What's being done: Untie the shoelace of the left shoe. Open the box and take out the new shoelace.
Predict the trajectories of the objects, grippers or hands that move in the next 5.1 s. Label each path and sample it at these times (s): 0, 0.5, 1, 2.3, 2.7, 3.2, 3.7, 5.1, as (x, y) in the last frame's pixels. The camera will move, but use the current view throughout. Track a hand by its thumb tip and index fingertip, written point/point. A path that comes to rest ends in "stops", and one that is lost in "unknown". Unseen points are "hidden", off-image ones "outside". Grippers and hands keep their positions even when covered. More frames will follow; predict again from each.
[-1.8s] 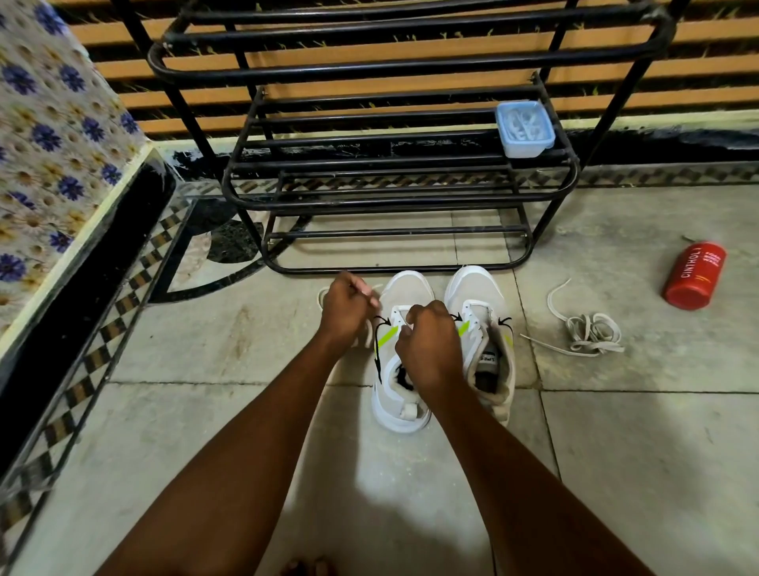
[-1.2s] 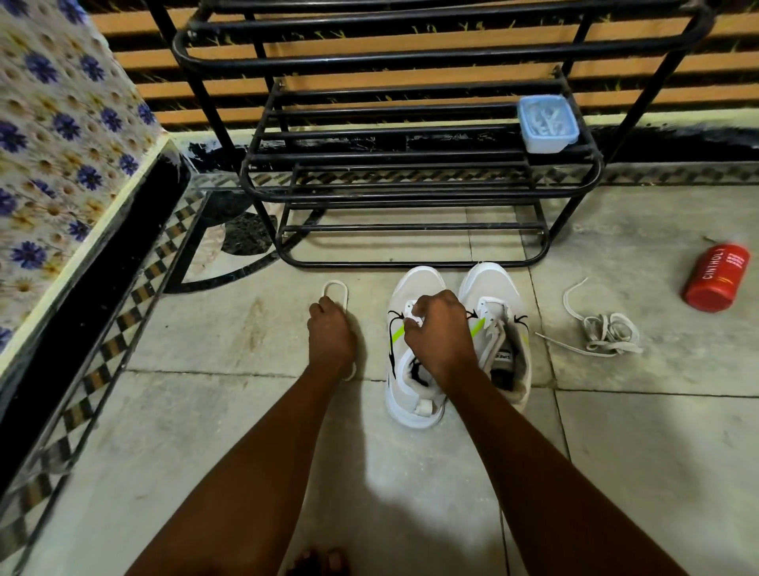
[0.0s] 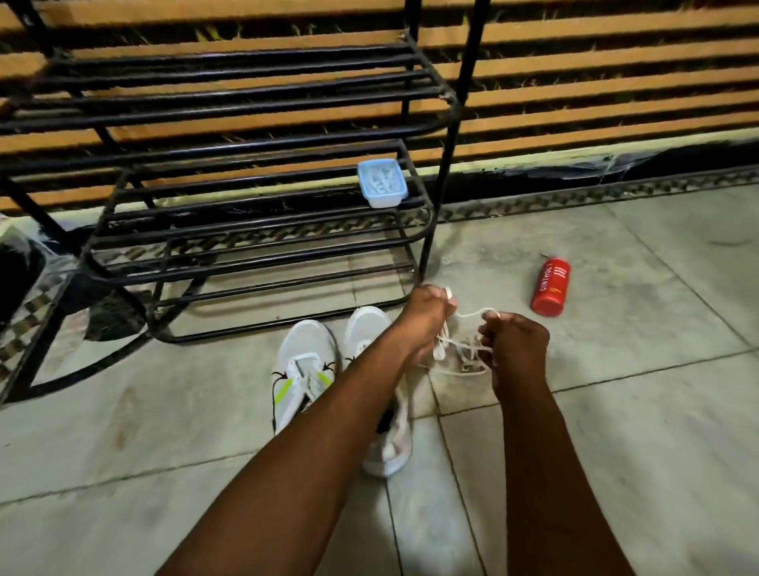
off-white shoelace: (453, 333) (477, 342) (472, 351) stops
small white plastic box: (383, 189) (383, 189) (383, 189) (383, 189) (383, 189) (384, 189) (359, 228) (251, 332)
translucent blue lid: (382, 178) (382, 178) (382, 178) (382, 178) (382, 178) (382, 179) (359, 220) (249, 328)
left hand: (453, 311)/(455, 308) (465, 338)/(465, 340) (451, 355)/(450, 345) (426, 285)/(426, 279) (354, 213)/(344, 196) (388, 226)/(378, 183) (349, 271)/(340, 233) (236, 309)/(250, 307)
right hand: (485, 323)/(480, 323) (503, 326)/(497, 333) (487, 350)/(497, 349) (465, 290)/(476, 284) (400, 203)/(407, 198) (404, 196)/(399, 176) (371, 234)/(381, 233) (258, 328)/(268, 312)

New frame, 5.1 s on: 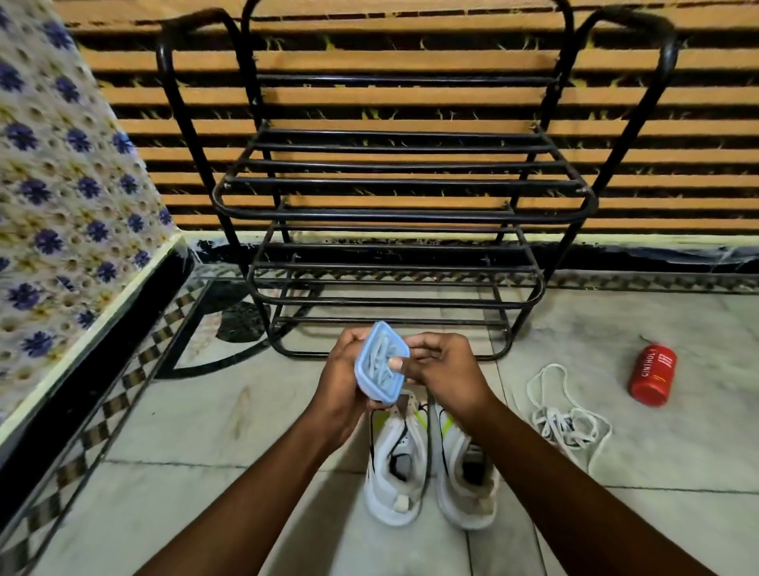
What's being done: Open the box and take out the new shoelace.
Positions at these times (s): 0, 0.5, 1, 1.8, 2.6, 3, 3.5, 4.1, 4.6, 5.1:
small white plastic box: (377, 365) (326, 373) (326, 394) (264, 392) (256, 416) (281, 419) (270, 425) (284, 415) (269, 426) (285, 398)
translucent blue lid: (383, 362) (331, 370) (333, 390) (304, 414) (292, 472) (300, 466) stops
bundle of bright white shoelaces: hidden hidden hidden (271, 386) (266, 411) (295, 419) (311, 388) (317, 389) (324, 384) (329, 391)
left hand: (375, 344)/(382, 343) (316, 355)/(325, 354) (322, 376)/(333, 377) (247, 383)/(261, 381) (250, 399)/(265, 400) (277, 398)/(292, 396) (268, 408)/(274, 407) (279, 401)/(294, 403) (255, 417)/(259, 415) (270, 385)/(276, 387)
right hand: (392, 364)/(398, 350) (336, 374)/(352, 355) (332, 385)/(325, 351) (333, 391)/(323, 391) (315, 462)/(302, 453) (284, 423)/(274, 404) (315, 388)/(318, 376) (300, 407)/(301, 402) (322, 391)/(326, 372) (341, 395)/(347, 369)

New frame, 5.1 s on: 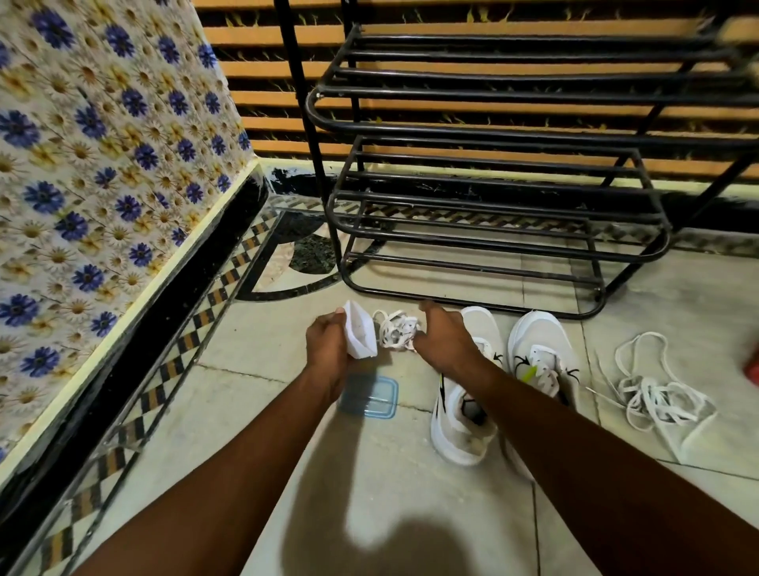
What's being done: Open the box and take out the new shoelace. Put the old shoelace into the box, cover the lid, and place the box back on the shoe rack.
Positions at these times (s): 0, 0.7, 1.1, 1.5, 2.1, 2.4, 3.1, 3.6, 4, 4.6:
off-white shoelace: (662, 398) (662, 398) (662, 398) (662, 398) (662, 398) (662, 398) (696, 407) (743, 375) (751, 413) (666, 457)
off-white shoelace: (653, 400) (653, 400) (653, 400) (653, 400) (653, 400) (653, 400) (683, 408) (728, 381) (735, 418) (656, 460)
small white plastic box: (359, 330) (538, 332) (606, 359) outside (736, 492) stops
left hand: (345, 316)/(350, 318) (467, 290)/(492, 314) (554, 375)/(522, 309) (662, 444)/(633, 383) (648, 497)/(635, 451) (671, 438)/(647, 418) (665, 408)/(667, 397) (735, 370)/(729, 361) (740, 402)/(731, 394) (642, 448)/(662, 439)
right hand: (415, 334)/(422, 309) (552, 326)/(549, 323) (591, 353)/(587, 327) (712, 413)/(711, 405) (691, 478)/(702, 484) (697, 459)/(723, 487) (699, 444)/(734, 403) (737, 385)/(736, 383) outside (681, 489)/(666, 481)

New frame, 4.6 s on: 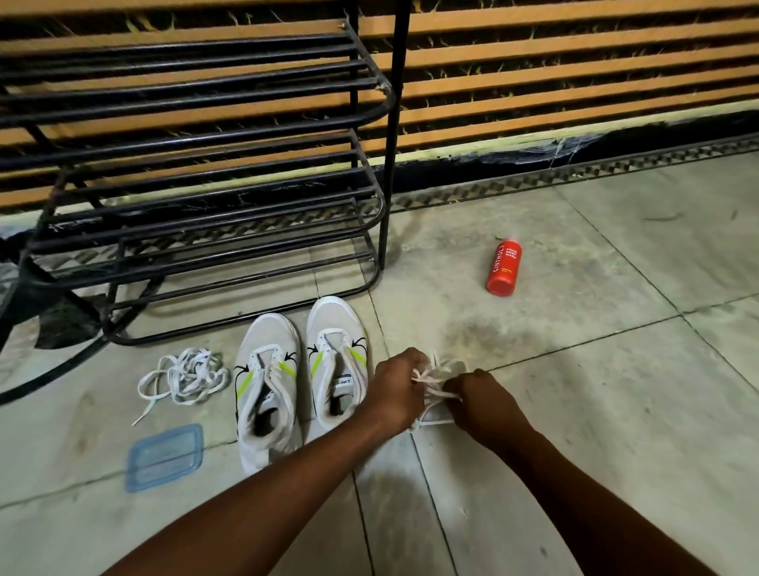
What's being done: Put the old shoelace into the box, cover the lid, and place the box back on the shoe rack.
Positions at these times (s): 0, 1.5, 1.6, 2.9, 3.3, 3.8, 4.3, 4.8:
off-white shoelace: (434, 382) (420, 370) (421, 368) (427, 377) (433, 378) (434, 377) (434, 369) (426, 366)
off-white shoelace: (433, 387) (419, 379) (419, 379) (431, 385) (434, 383) (432, 384) (435, 375) (431, 375)
small white plastic box: (435, 406) (435, 406) (435, 406) (429, 384) (433, 380) stops
left hand: (413, 385)/(426, 369) (401, 384)/(404, 359) (401, 374)/(404, 360) (418, 409)/(417, 385) (417, 400)/(416, 383) (413, 390)/(417, 373) (420, 405)/(422, 381) (415, 411)/(418, 386)
right hand: (453, 401)/(445, 399) (447, 402)/(427, 394) (448, 399)/(428, 392) (417, 349)/(415, 345) (449, 379)/(429, 376) (444, 385)/(431, 375) (449, 341)/(453, 369) (435, 356)/(429, 344)

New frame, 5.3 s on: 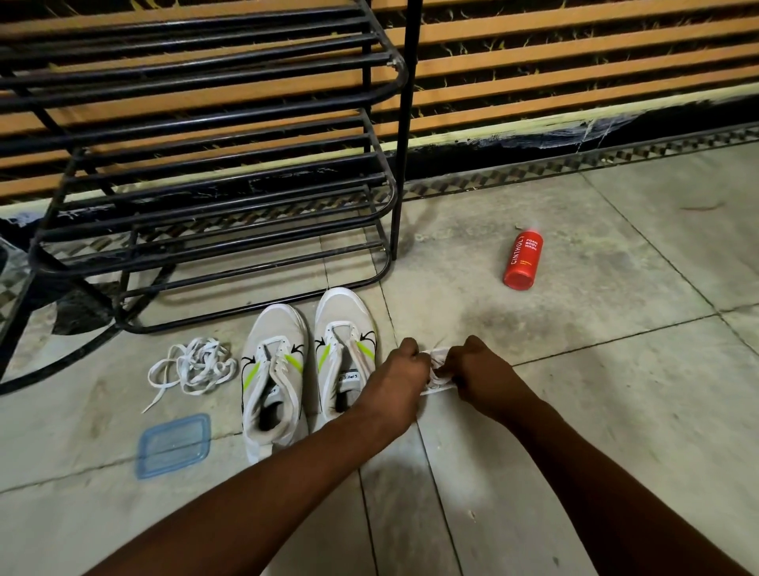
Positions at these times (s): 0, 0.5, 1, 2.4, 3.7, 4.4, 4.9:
left hand: (400, 388)/(419, 366) (414, 380)/(419, 366) (405, 392)/(419, 366) (424, 375)/(429, 369) (424, 380)/(428, 373) (419, 390)/(423, 385) (425, 385)/(422, 375)
right hand: (462, 381)/(440, 374) (461, 380)/(452, 359) (448, 377)/(435, 375) (452, 377)/(448, 376) (442, 355)/(423, 339) (433, 351)/(425, 357) (449, 364)/(438, 366)

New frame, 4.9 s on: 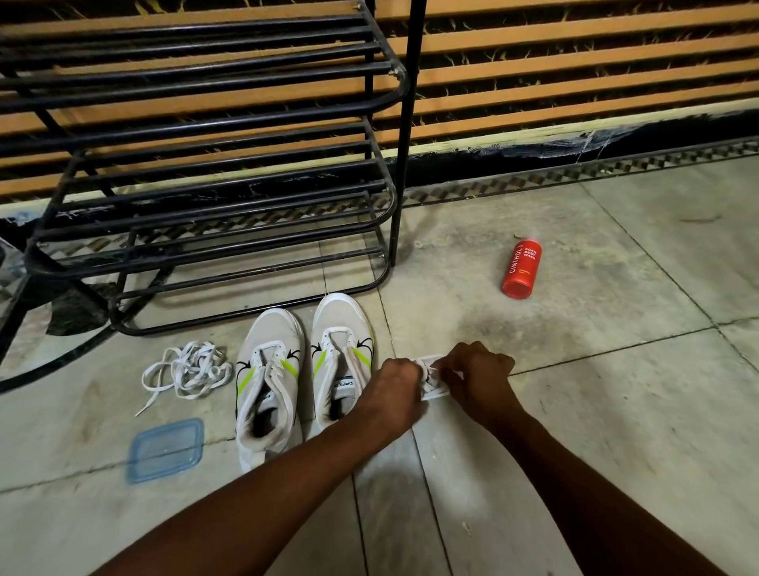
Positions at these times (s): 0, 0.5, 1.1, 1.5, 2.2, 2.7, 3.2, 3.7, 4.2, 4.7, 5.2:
translucent blue lid: (165, 450) (165, 450) (165, 450) (165, 450) (165, 450) (165, 450) (165, 450) (165, 450) (165, 450) (203, 438) (198, 395)
left hand: (421, 393)/(418, 383) (405, 383)/(412, 384) (410, 377)/(415, 370) (404, 388)/(411, 381) (413, 376)/(417, 372) (411, 379)/(414, 376) (417, 373)/(419, 369) (388, 363)/(389, 365) (230, 378)/(241, 369) (166, 457)/(187, 414) (191, 419)/(163, 366)
right hand: (446, 373)/(435, 374) (457, 384)/(443, 391) (457, 380)/(438, 374) (454, 379)/(442, 376) (452, 401)/(443, 391) (451, 409)/(438, 392) (456, 402)/(443, 391) (422, 351)/(421, 344) (311, 341)/(301, 339) (254, 369)/(242, 367) (253, 367)/(242, 364)

